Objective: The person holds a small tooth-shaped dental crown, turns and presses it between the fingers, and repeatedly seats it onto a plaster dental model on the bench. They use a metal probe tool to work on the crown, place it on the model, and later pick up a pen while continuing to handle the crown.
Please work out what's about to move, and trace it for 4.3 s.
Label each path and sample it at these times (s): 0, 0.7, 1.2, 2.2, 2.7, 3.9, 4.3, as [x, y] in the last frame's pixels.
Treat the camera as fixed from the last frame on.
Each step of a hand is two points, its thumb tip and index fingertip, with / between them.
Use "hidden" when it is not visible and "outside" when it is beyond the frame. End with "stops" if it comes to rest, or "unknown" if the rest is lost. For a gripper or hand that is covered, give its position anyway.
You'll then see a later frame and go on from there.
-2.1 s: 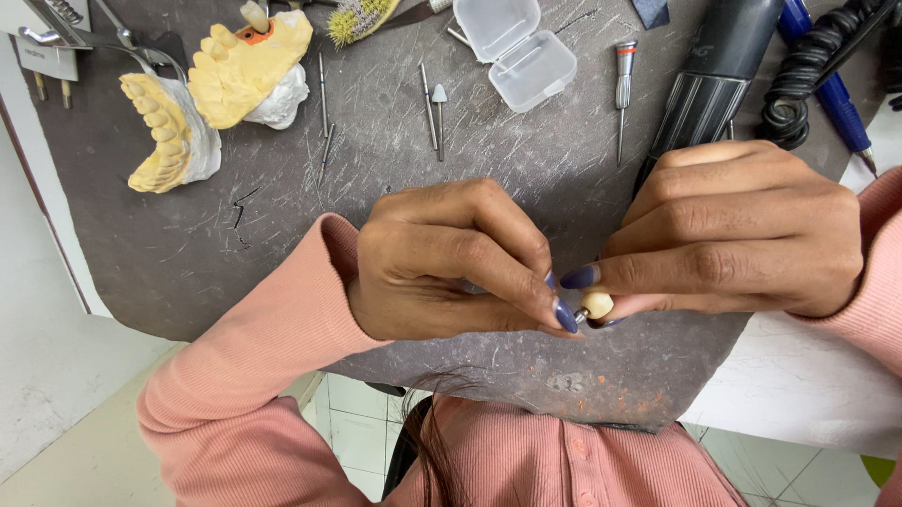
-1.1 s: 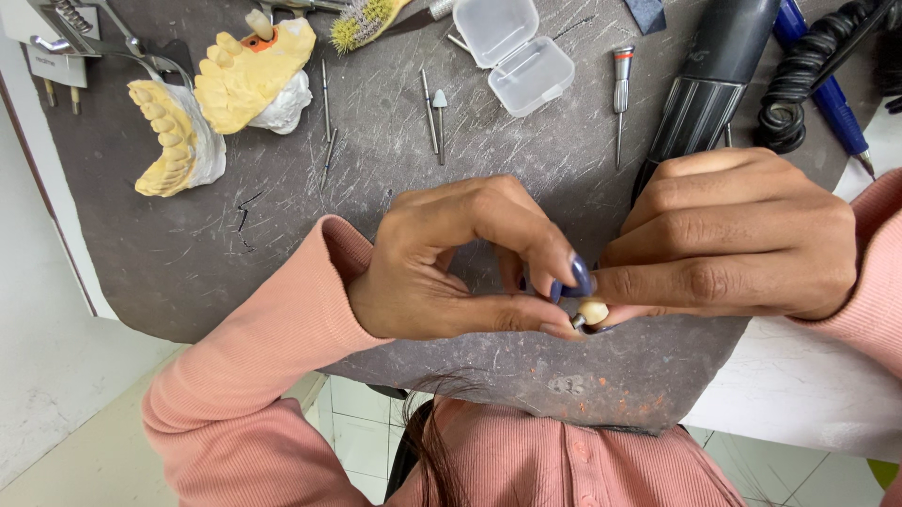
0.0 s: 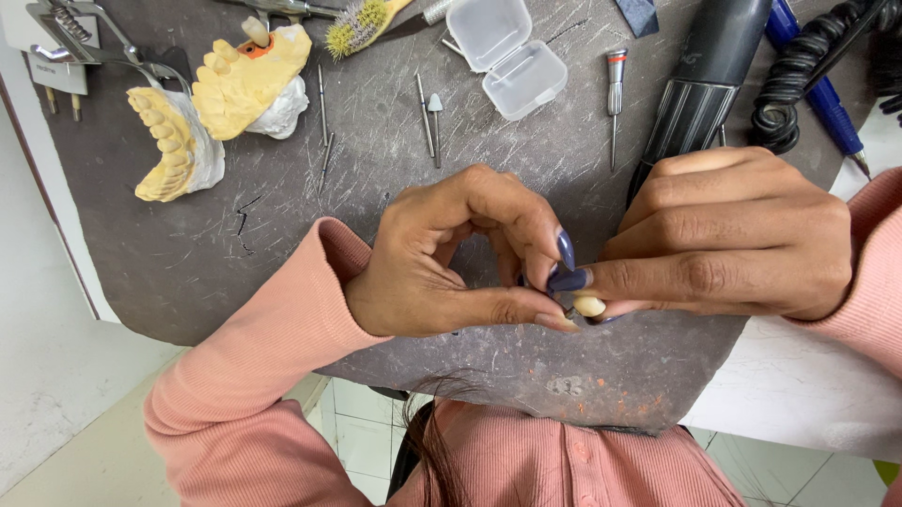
ivory dental crown: [589, 304] [588, 299] [595, 293] [592, 329] [587, 347] [587, 363] [589, 366]
small metal implant abutment: [571, 313] hidden hidden [578, 337] [573, 354] [573, 369] [573, 370]
left hand: [544, 321]/[532, 250] [557, 318]/[574, 279] [559, 315]/[570, 284] [570, 350]/[607, 313] [560, 358]/[580, 296] [555, 377]/[579, 320] [553, 379]/[579, 328]
right hand: [610, 317]/[596, 272] [605, 307]/[594, 259] [605, 303]/[595, 257] [638, 331]/[619, 299] [619, 349]/[595, 319] [638, 364]/[617, 331] [638, 362]/[619, 332]

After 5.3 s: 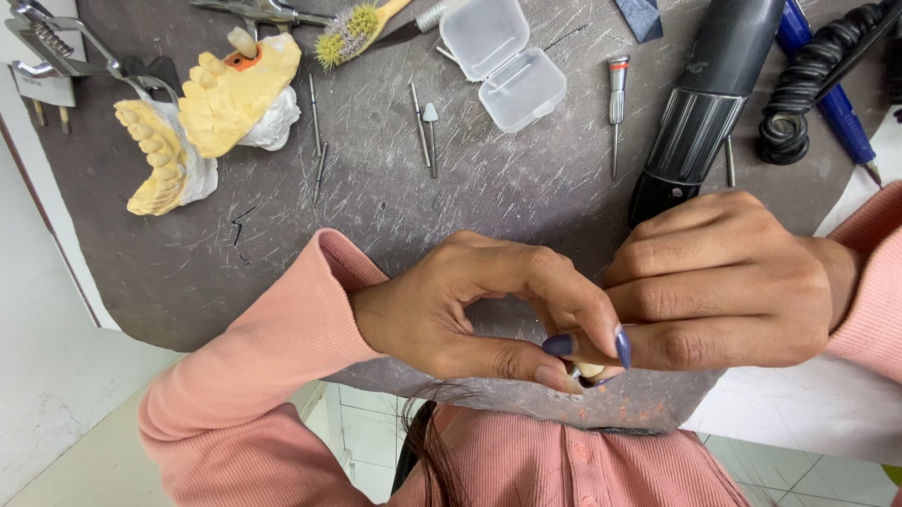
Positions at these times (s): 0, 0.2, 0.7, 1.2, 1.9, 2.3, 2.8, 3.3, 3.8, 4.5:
ivory dental crown: [591, 369] [590, 371] hidden hidden [593, 339] hidden hidden hidden [594, 354] hidden
small metal implant abutment: [575, 373] [575, 375] [576, 374] [575, 361] [574, 343] [578, 359] [577, 361] [577, 360] [578, 360] hidden
left hand: [559, 385]/[583, 339] [559, 387]/[580, 342] [563, 387]/[588, 325] [572, 364]/[549, 317] [555, 362]/[537, 326] [561, 370]/[546, 316] [556, 374]/[550, 323] [556, 374]/[543, 323] [556, 372]/[547, 321] [549, 361]/[550, 305]
right hand: [648, 369]/[617, 336] [644, 371]/[617, 336] [623, 369]/[599, 334] [601, 349]/[592, 322] [615, 341]/[607, 302] [615, 351]/[606, 318] [610, 356]/[604, 321] [612, 359]/[606, 323] [621, 354]/[608, 318] [608, 404]/[590, 361]

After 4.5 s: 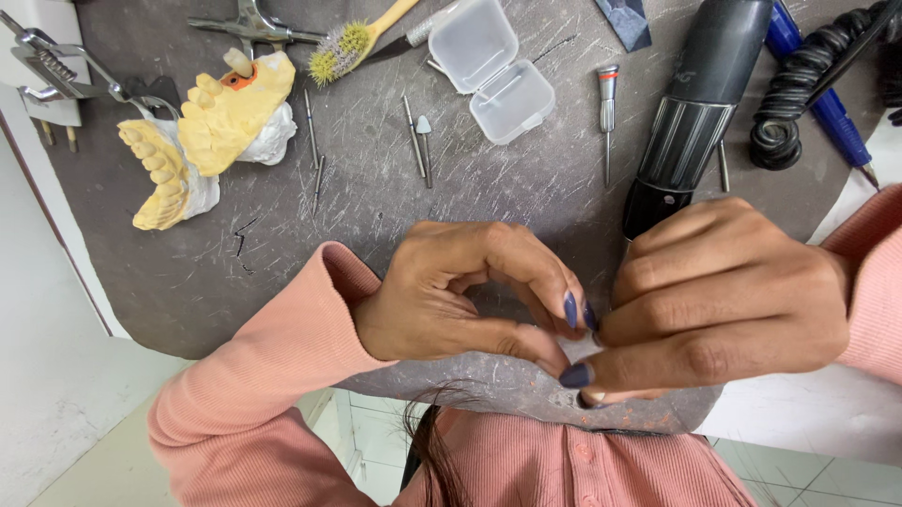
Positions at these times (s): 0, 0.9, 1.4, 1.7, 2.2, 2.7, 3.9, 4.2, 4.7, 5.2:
ivory dental crown: hidden [561, 438] [562, 437] [564, 439] [564, 436] [567, 438] [584, 334] [587, 333] [591, 288] [569, 228]
small metal implant abutment: hidden hidden hidden hidden hidden hidden hidden [573, 335] [577, 294] hidden
left hand: [551, 364]/[551, 308] [530, 393]/[544, 324] [537, 391]/[551, 322] [539, 393]/[554, 324] [541, 394]/[562, 325] [545, 395]/[563, 326] [552, 351]/[564, 263] [553, 347]/[563, 273] [558, 306]/[579, 228] [548, 248]/[566, 171]
right hand: [610, 408]/[590, 365] [586, 449]/[550, 412] [584, 446]/[548, 413] [582, 447]/[557, 417] [573, 433]/[553, 406] [571, 433]/[554, 416] [588, 351]/[586, 300] [587, 349]/[577, 293] [599, 296]/[584, 257] [585, 277]/[586, 196]

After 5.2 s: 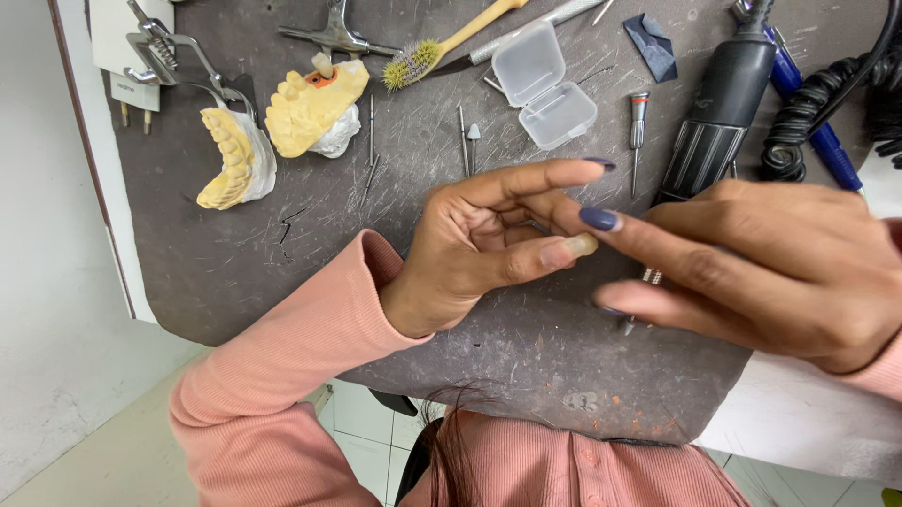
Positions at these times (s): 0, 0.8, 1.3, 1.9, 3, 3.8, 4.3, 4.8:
ivory dental crown: [582, 245] hidden hidden hidden hidden hidden hidden [572, 287]
yellow plaster dental model with orange socket and metal hinge: [316, 110] [329, 113] [538, 269] [532, 279] [536, 312] [536, 312] [539, 298] [535, 300]
ivory dental crown: [323, 63] hidden hidden hidden [586, 275] hidden hidden [602, 243]
left hand: [562, 262]/[582, 193] [589, 415]/[615, 419] [580, 425]/[612, 425] [568, 384]/[583, 379] [566, 417]/[581, 394] [563, 420]/[583, 395] [581, 404]/[595, 393] [542, 301]/[544, 252]
right hand: [596, 291]/[603, 212] [368, 108]/[350, 72] [569, 292]/[533, 217] [589, 291]/[571, 258] [615, 296]/[599, 249] [606, 331]/[590, 281] [612, 312]/[595, 266] [624, 267]/[613, 219]

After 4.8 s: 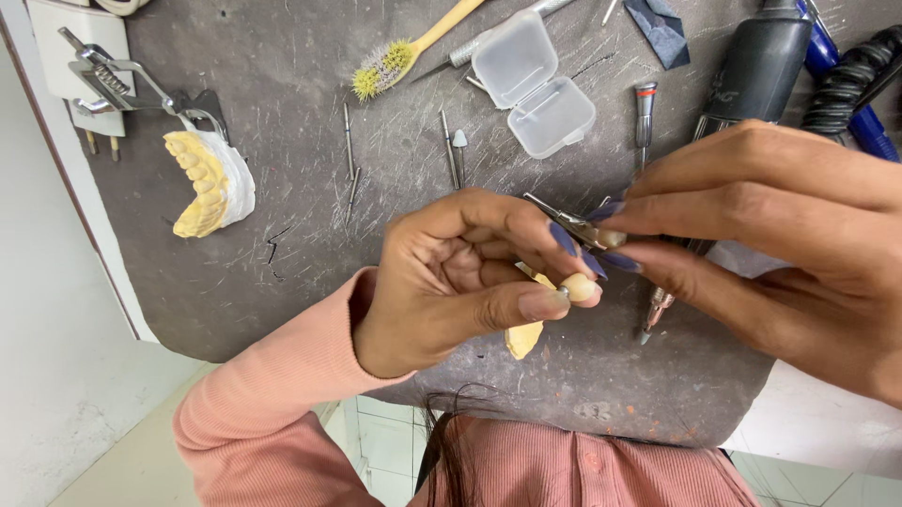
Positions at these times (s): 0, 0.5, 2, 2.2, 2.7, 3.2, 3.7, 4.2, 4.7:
ivory dental crown: [579, 287] hidden [568, 249] [568, 236] [581, 266] [593, 290] [618, 257] [647, 221] [608, 266]
small metal implant abutment: [562, 292] [582, 326] hidden hidden hidden hidden [581, 287] [564, 269] [554, 253]
ivory dental crown: [610, 239] hidden hidden hidden [598, 174] stops
left hand: [548, 303]/[548, 251] [555, 327]/[542, 312] [533, 266]/[521, 243] [530, 257]/[535, 230] [545, 282]/[554, 240] [548, 292]/[538, 258] [544, 293]/[527, 270] [531, 275]/[531, 245] [535, 272]/[524, 246]
right hand: [634, 261]/[621, 213] [668, 389]/[632, 343] [642, 194]/[623, 157] [626, 206]/[608, 166] [624, 289]/[605, 242] [630, 313]/[624, 270] [656, 276]/[650, 242] [658, 231]/[646, 194] [637, 288]/[633, 251]

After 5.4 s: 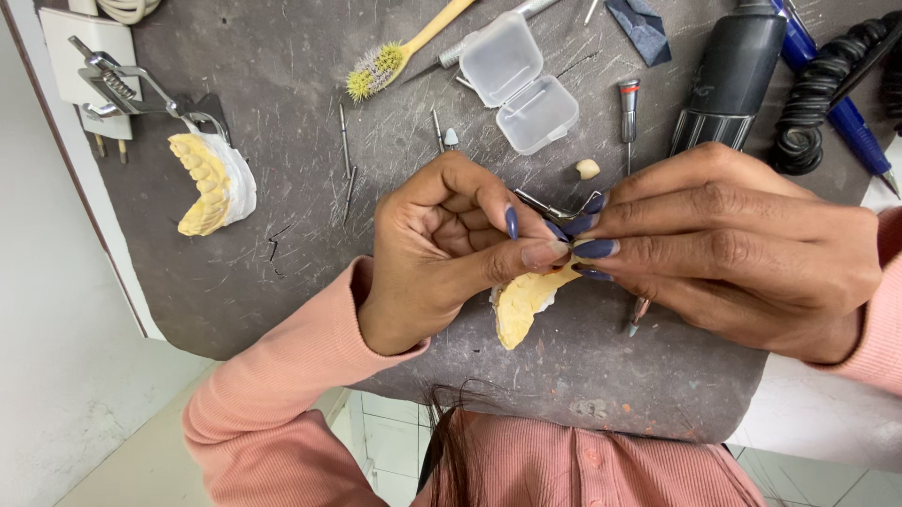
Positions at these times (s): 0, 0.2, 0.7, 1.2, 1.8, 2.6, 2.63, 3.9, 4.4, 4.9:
ivory dental crown: hidden hidden hidden [580, 266] [579, 278] [578, 265] [577, 263] [578, 238] [589, 227] [588, 221]
small metal implant abutment: [568, 246] [568, 244] [566, 261] [565, 278] [560, 282] [561, 276] [560, 274] [562, 235] [568, 228] [567, 221]
left hand: [531, 249]/[495, 225] [531, 247]/[490, 223] [540, 253]/[492, 231] [544, 279]/[513, 237] [548, 287]/[524, 253] [568, 292]/[542, 262] [565, 288]/[540, 261] [545, 239]/[539, 244] [544, 237]/[540, 243] [545, 232]/[533, 237]
right hand: [614, 278]/[609, 246] [616, 274]/[606, 245] [617, 269]/[606, 238] [618, 272]/[601, 239] [601, 291]/[597, 247] [599, 272]/[595, 236] [598, 271]/[596, 235] [606, 246]/[609, 210] [625, 234]/[621, 203] [618, 227]/[620, 195]

